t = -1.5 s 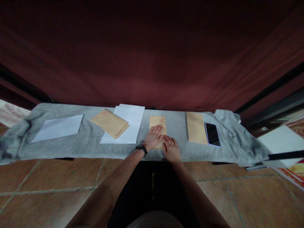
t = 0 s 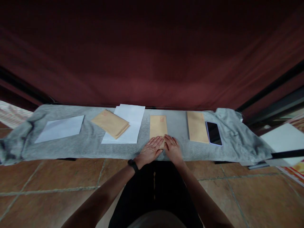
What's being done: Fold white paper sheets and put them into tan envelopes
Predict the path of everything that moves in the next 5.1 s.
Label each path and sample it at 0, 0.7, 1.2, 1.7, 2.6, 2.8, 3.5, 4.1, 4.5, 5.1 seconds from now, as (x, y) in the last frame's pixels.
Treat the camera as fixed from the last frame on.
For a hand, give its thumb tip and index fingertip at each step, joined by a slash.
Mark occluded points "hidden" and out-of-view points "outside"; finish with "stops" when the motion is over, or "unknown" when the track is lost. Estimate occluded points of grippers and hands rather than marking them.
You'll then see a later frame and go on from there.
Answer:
left hand: (161, 150)/(163, 141) (161, 152)/(163, 145) (161, 152)/(163, 146) (160, 152)/(163, 145) (162, 132)/(163, 125) (161, 136)/(163, 130) (156, 144)/(160, 140) (163, 145)/(166, 137) (169, 135)/(168, 128) (163, 130)/(160, 123)
right hand: (166, 144)/(163, 138) (159, 135)/(158, 128) (158, 138)/(156, 131) (160, 137)/(161, 129) (164, 150)/(163, 142) (166, 148)/(163, 143) (163, 150)/(159, 144) (166, 153)/(164, 145) stops

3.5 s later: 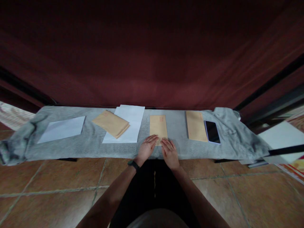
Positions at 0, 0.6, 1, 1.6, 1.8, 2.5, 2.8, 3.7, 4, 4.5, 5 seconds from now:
left hand: (156, 143)/(159, 139) (162, 143)/(165, 136) (168, 134)/(168, 127) (162, 129)/(159, 122) (157, 132)/(155, 126) (156, 157)/(158, 144) stops
right hand: (162, 148)/(159, 143) (165, 152)/(163, 144) (165, 151)/(163, 144) (165, 151)/(163, 144) (164, 151)/(162, 144) (164, 152)/(162, 144) (162, 157)/(162, 144) (164, 156)/(162, 144) (164, 156)/(162, 144) (163, 157)/(162, 143) (162, 152)/(162, 143)

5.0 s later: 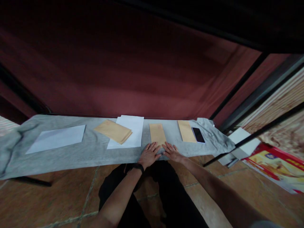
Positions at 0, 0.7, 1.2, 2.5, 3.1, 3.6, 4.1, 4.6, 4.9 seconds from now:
tan envelope with red markings: (158, 136) (158, 136) (158, 136) (158, 136) (158, 136) (158, 136) (164, 124) (162, 130) (161, 134)
left hand: (161, 156)/(161, 148) (161, 141)/(161, 136) (161, 137)/(160, 133) (158, 145)/(156, 136) (157, 145)/(154, 137) (156, 141)/(149, 134) (160, 132)/(159, 132) (163, 139)/(159, 133) (158, 142)/(154, 135)
right hand: (164, 154)/(163, 146) (163, 154)/(163, 146) (165, 152)/(162, 145) (159, 138)/(160, 132) (162, 144)/(161, 137) (162, 143)/(159, 136) (166, 133)/(163, 131) unknown

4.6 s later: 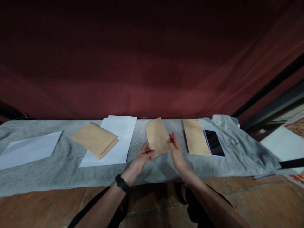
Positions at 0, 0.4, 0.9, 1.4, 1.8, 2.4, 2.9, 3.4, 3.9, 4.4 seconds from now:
left hand: (156, 153)/(153, 141) (151, 155)/(148, 143) (147, 156)/(151, 147) (155, 143)/(156, 138) (161, 141)/(163, 135) (160, 135)/(159, 128) (155, 153)/(154, 143) (164, 164)/(164, 152) (160, 172)/(158, 157) (159, 148)/(159, 137)

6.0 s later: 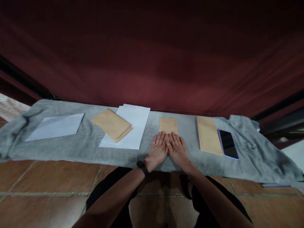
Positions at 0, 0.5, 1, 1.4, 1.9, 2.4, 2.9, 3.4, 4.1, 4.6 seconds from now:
left hand: (167, 146)/(167, 136) (172, 152)/(171, 140) (169, 151)/(172, 142) (163, 147)/(169, 140) (168, 146)/(170, 136) (165, 142)/(163, 133) (174, 148)/(173, 136) (168, 140)/(166, 131) (171, 136)/(172, 128) (169, 136)/(168, 128)
right hand: (169, 145)/(169, 136) (173, 151)/(172, 138) (180, 152)/(177, 140) (178, 148)/(176, 137) (167, 146)/(168, 135) (176, 140)/(176, 133) (170, 135)/(169, 129) (172, 136)/(174, 128) stops

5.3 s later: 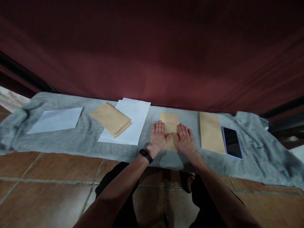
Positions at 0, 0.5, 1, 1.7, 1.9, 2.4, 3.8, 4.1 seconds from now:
left hand: (169, 134)/(163, 124) (170, 145)/(173, 133) (164, 142)/(164, 131) (175, 136)/(175, 128) (177, 133)/(177, 125) (172, 126)/(173, 120) (178, 148)/(181, 141) (178, 155)/(182, 146)
right hand: (176, 135)/(179, 126) (168, 144)/(169, 132) (171, 144)/(172, 133) (169, 147)/(170, 137) (165, 149)/(167, 140) (165, 151)/(167, 140) (178, 139)/(171, 137) (176, 138)/(171, 135)

